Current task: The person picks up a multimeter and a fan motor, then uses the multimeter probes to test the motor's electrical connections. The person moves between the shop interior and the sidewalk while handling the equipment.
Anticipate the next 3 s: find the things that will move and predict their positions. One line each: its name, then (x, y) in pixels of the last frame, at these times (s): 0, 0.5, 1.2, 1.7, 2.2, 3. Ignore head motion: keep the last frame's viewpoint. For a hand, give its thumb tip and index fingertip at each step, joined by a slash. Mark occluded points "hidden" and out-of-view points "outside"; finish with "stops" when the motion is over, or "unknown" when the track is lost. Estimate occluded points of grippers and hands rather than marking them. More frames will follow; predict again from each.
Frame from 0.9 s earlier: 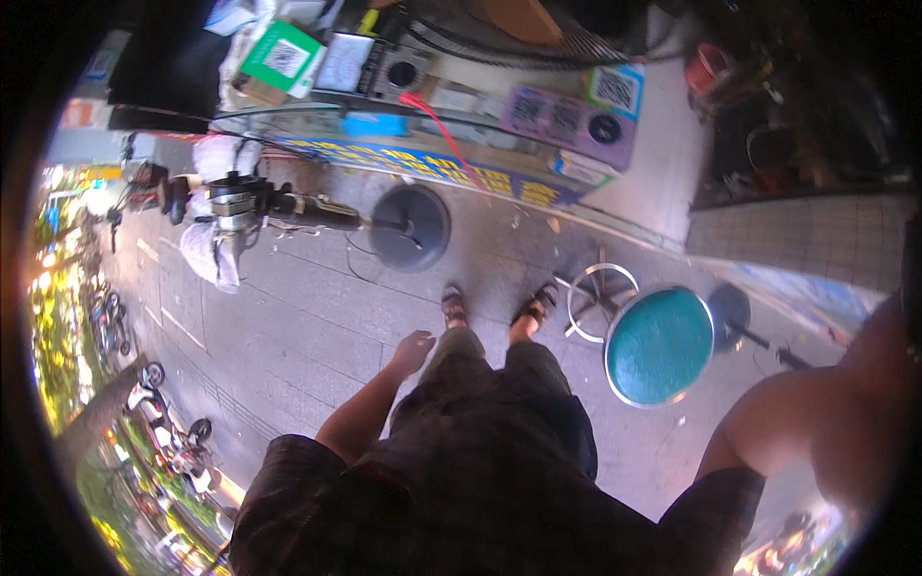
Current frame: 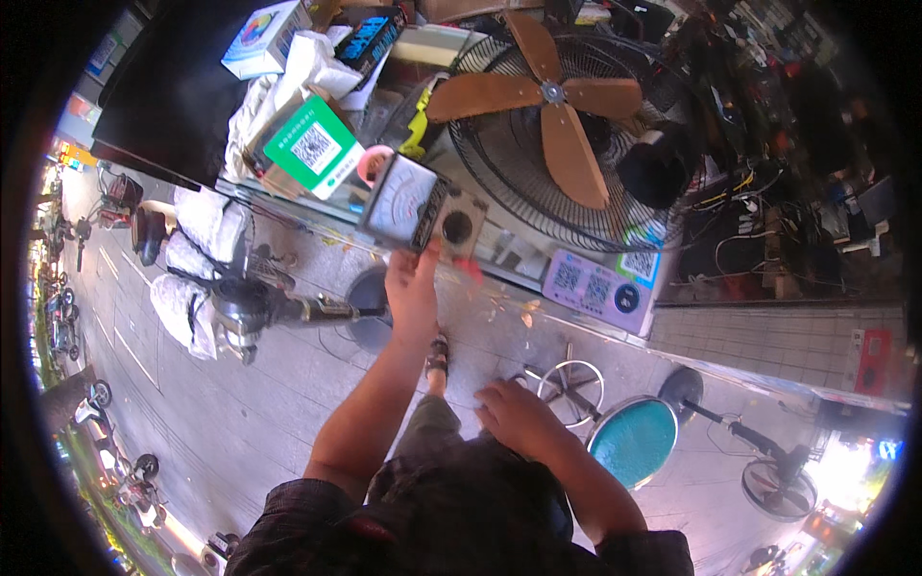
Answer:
black analog multimeter: (422, 209) (420, 326) (356, 423) (376, 404) (385, 398) (383, 242)
yellow-green electric screwdriver: (421, 121) (421, 121) (421, 121) (429, 109) (411, 101) (555, 126)
left hand: (429, 248)/(423, 241) (363, 345)/(387, 315) (358, 392)/(393, 358) (353, 421)/(374, 376) (343, 426)/(369, 375) (353, 261)/(345, 225)
right hand: (480, 411)/(480, 397) (463, 400)/(471, 364) (426, 162)/(426, 171) (419, 140)/(460, 143) (414, 115)/(423, 127) (593, 211)/(541, 172)

